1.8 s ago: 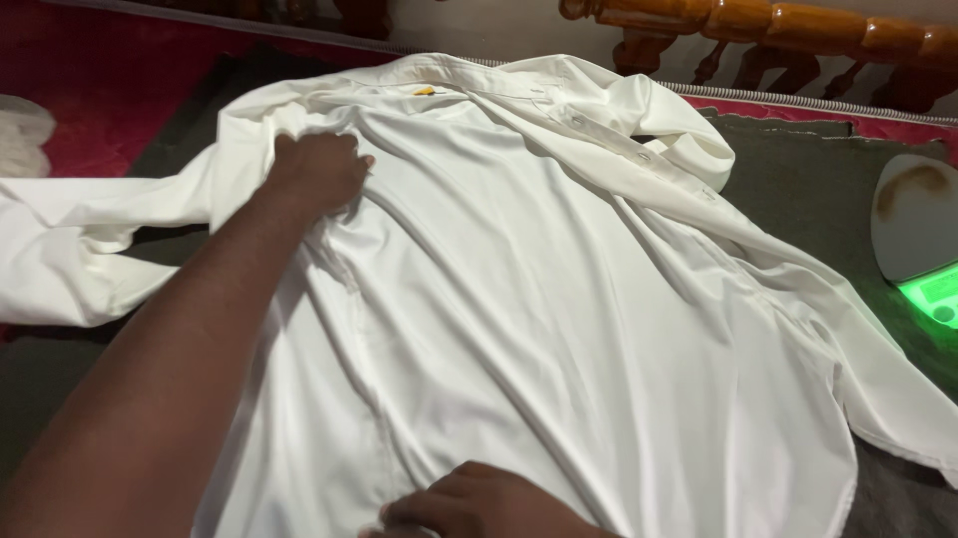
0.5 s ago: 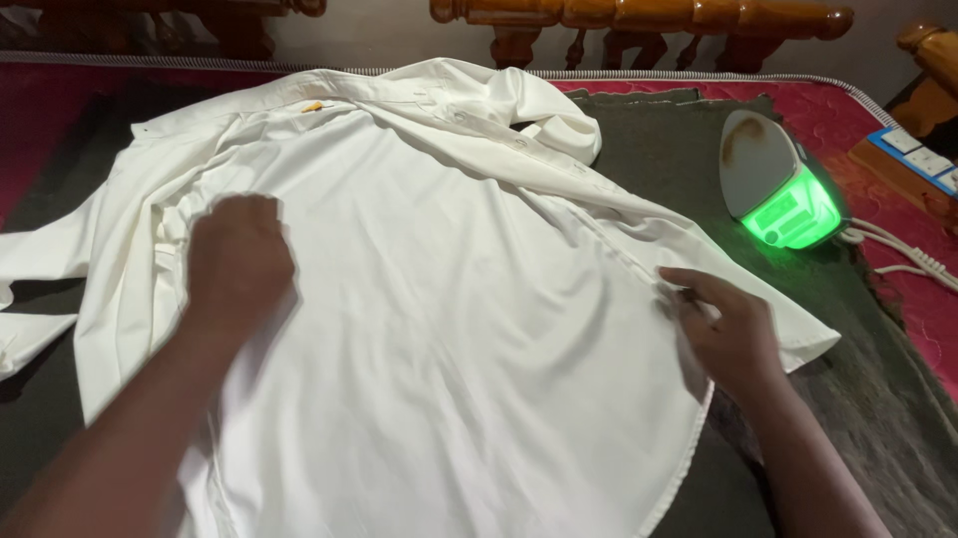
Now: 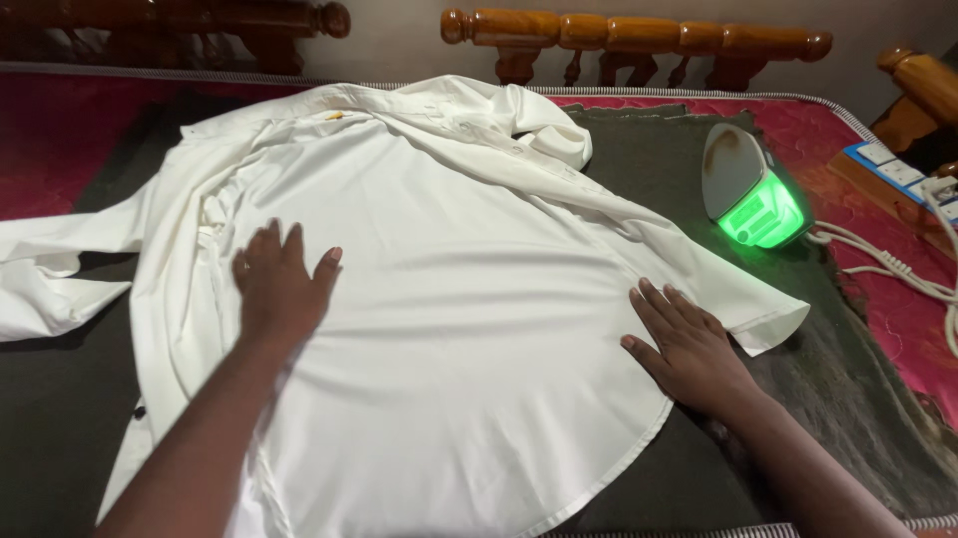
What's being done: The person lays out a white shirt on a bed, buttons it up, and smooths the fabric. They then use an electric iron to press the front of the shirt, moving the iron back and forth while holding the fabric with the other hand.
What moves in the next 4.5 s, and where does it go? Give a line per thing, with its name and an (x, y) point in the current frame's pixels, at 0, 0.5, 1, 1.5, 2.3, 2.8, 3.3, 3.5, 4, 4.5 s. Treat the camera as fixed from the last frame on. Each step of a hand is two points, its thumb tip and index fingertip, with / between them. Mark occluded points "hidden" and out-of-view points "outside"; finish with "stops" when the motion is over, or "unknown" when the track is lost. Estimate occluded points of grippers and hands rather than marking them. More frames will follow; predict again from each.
white long-sleeved shirt: (416, 291) (400, 311) (389, 304) (404, 306) (404, 289) (387, 291) (389, 282) (389, 283) (376, 281) (380, 271)
left hand: (342, 256)/(303, 226) (528, 477)/(480, 378) (530, 501)/(480, 395) (382, 411)/(305, 355) (345, 254)/(281, 222) (321, 215)/(285, 199) (305, 209)/(271, 196) (312, 188)/(281, 179) (305, 188)/(262, 165) (301, 188)/(259, 168)
right hand: (625, 342)/(634, 289) (573, 360)/(598, 301) (592, 385)/(618, 320) (561, 315)/(576, 266) (482, 230)/(498, 197) (431, 190)/(442, 181) (425, 156)/(426, 135) (387, 161)/(396, 142) (401, 159)/(417, 133) (352, 183)/(377, 147)

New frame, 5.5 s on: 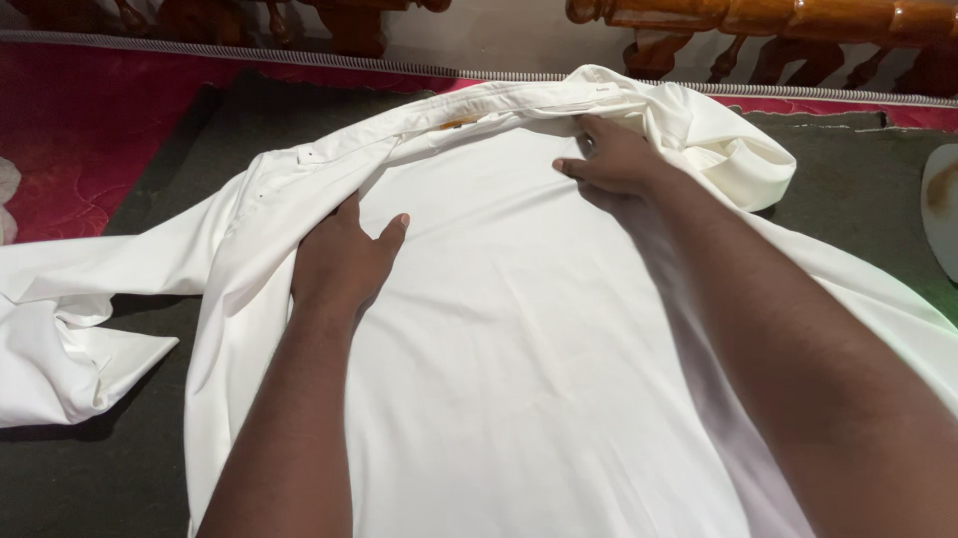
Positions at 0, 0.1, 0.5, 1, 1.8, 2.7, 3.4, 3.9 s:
white long-sleeved shirt: (501, 329) (503, 329) (502, 328) (514, 324) (506, 324) (507, 333) (527, 348) (516, 324)
left hand: (406, 222)/(341, 177) (406, 223)/(339, 177) (387, 205)/(340, 177) (374, 214)/(348, 182) (392, 220)/(376, 177) (362, 180)/(358, 175) (408, 230)/(367, 173) (429, 229)/(411, 180)
right hand: (559, 164)/(581, 119) (558, 175)/(586, 116) (541, 158)/(574, 109) (531, 149)/(576, 107) (508, 173)/(522, 140) (378, 294)/(380, 242) outside/(531, 527) (443, 217)/(440, 170)

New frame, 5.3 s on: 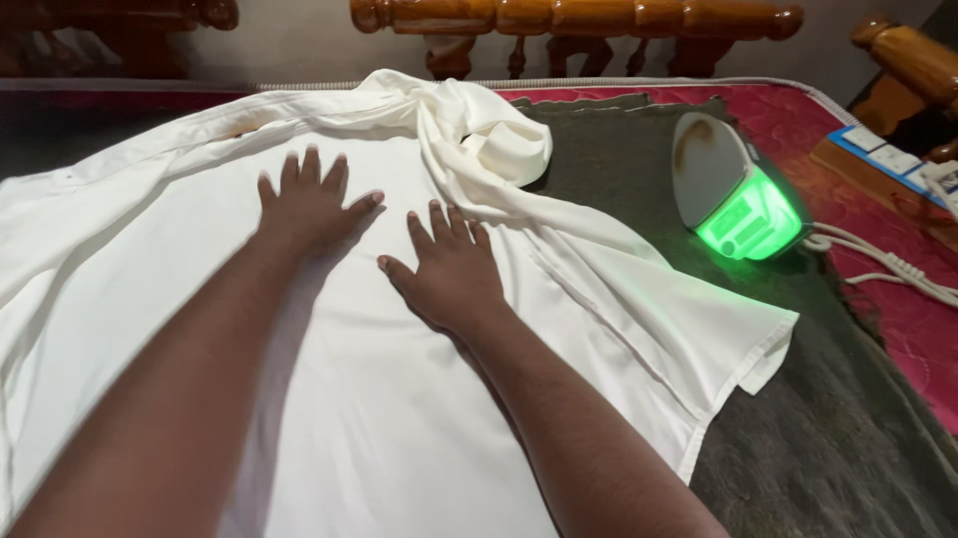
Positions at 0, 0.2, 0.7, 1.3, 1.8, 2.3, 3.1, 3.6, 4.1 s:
white long-sleeved shirt: (329, 321) (327, 322) (336, 312) (346, 309) (332, 316) (320, 309) (325, 324) stops
left hand: (377, 202)/(339, 157) (382, 208)/(342, 163) (384, 203)/(343, 159) (379, 209)/(340, 159) (374, 200)/(341, 161) (358, 202)/(325, 148) (566, 376)/(502, 288) (553, 361)/(507, 295) (555, 360)/(512, 293)
right hand: (384, 263)/(414, 213) (395, 255)/(424, 209) (534, 332)/(543, 270) (361, 164)/(368, 136) (386, 220)/(393, 176) (569, 423)/(566, 344) (601, 401)/(587, 355) (871, 235)/(874, 210) (765, 179)/(764, 191)

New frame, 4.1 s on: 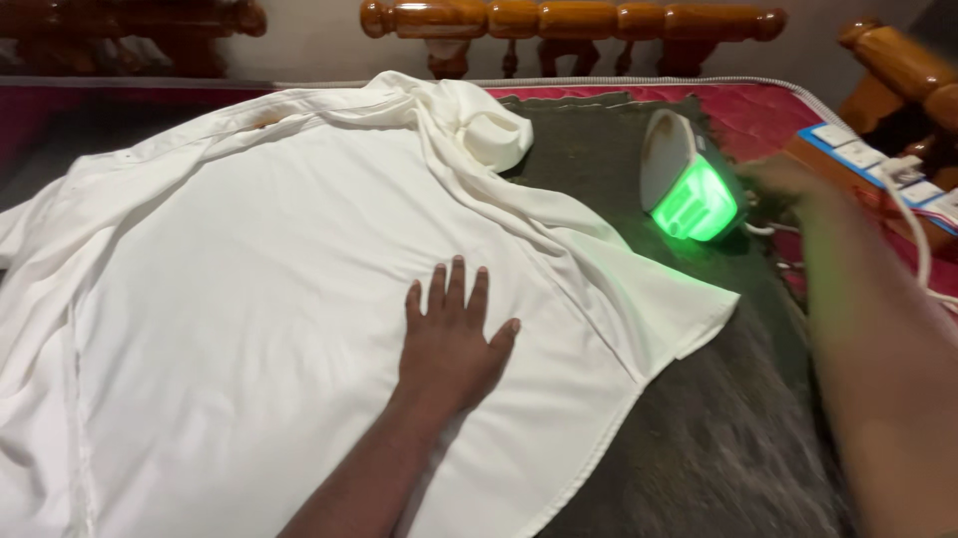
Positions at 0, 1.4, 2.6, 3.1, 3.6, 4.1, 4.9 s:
electric iron with green light: (690, 179) (569, 360) (546, 331) (538, 317) (526, 308) (515, 285) (493, 251)
left hand: (514, 324)/(480, 267) (457, 434)/(429, 340) (462, 448)/(422, 340) (443, 412)/(435, 353) (437, 329)/(392, 263) (427, 314)/(393, 260) (413, 310)/(391, 260)
right hand: (731, 173)/(731, 184) (523, 310)/(556, 275) (502, 280)/(541, 253) (493, 268)/(528, 242) (487, 257)/(520, 232) (472, 233)/(505, 209) (449, 199)/(479, 178)

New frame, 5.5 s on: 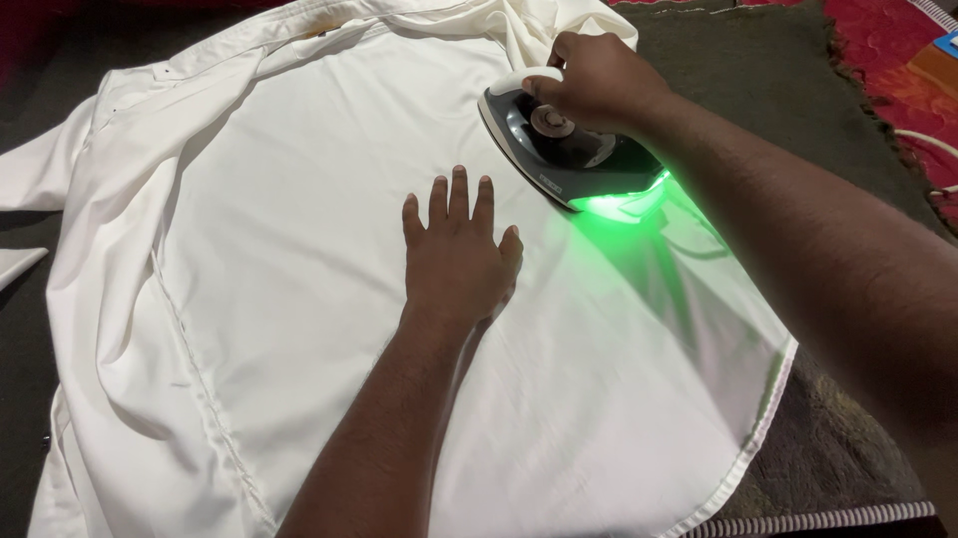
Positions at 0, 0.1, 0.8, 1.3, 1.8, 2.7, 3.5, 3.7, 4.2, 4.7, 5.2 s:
electric iron with green light: (569, 146) (568, 143) (549, 122) (540, 109) (533, 94) (500, 72) (553, 106) (576, 125) (637, 182) (716, 252) (780, 318)
right hand: (531, 90)/(559, 67) (528, 87)/(557, 63) (507, 62)/(537, 51) (499, 49)/(527, 41) (491, 30)/(510, 35) (460, 6)/(487, 15) (502, 46)/(535, 53) (527, 67)/(561, 54) (586, 120)/(619, 99) (668, 183)/(702, 158) (735, 240)/(772, 224)

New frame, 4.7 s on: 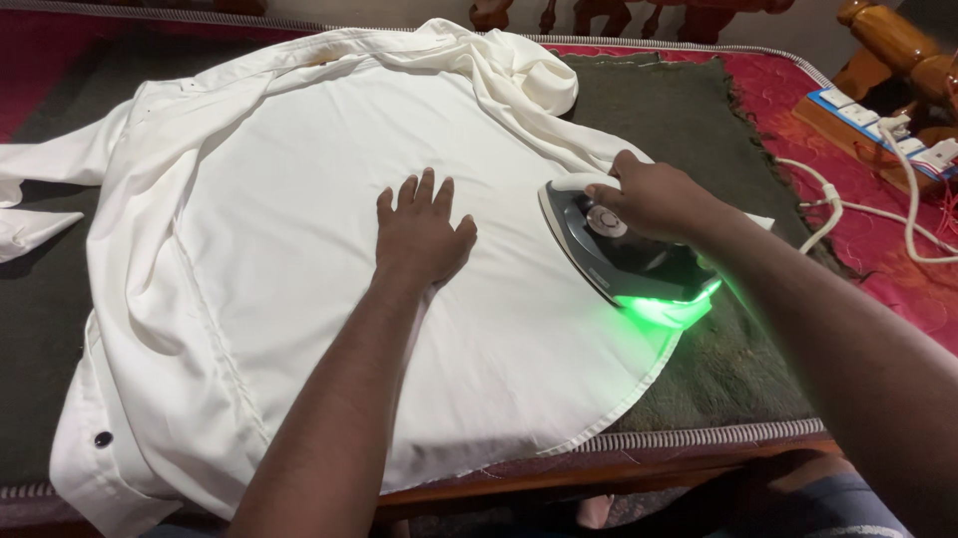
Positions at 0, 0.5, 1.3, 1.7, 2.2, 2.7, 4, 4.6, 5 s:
electric iron with green light: (629, 250) (672, 298) (637, 256) (617, 231) (651, 283) (667, 320) (650, 351) (594, 291) (577, 275)
right hand: (589, 192)/(618, 176) (635, 235)/(667, 227) (603, 195)/(635, 182) (582, 177)/(612, 161) (609, 230)/(638, 211) (623, 264)/(660, 255) (609, 291)/(632, 271) (555, 231)/(585, 212) (536, 220)/(565, 192)

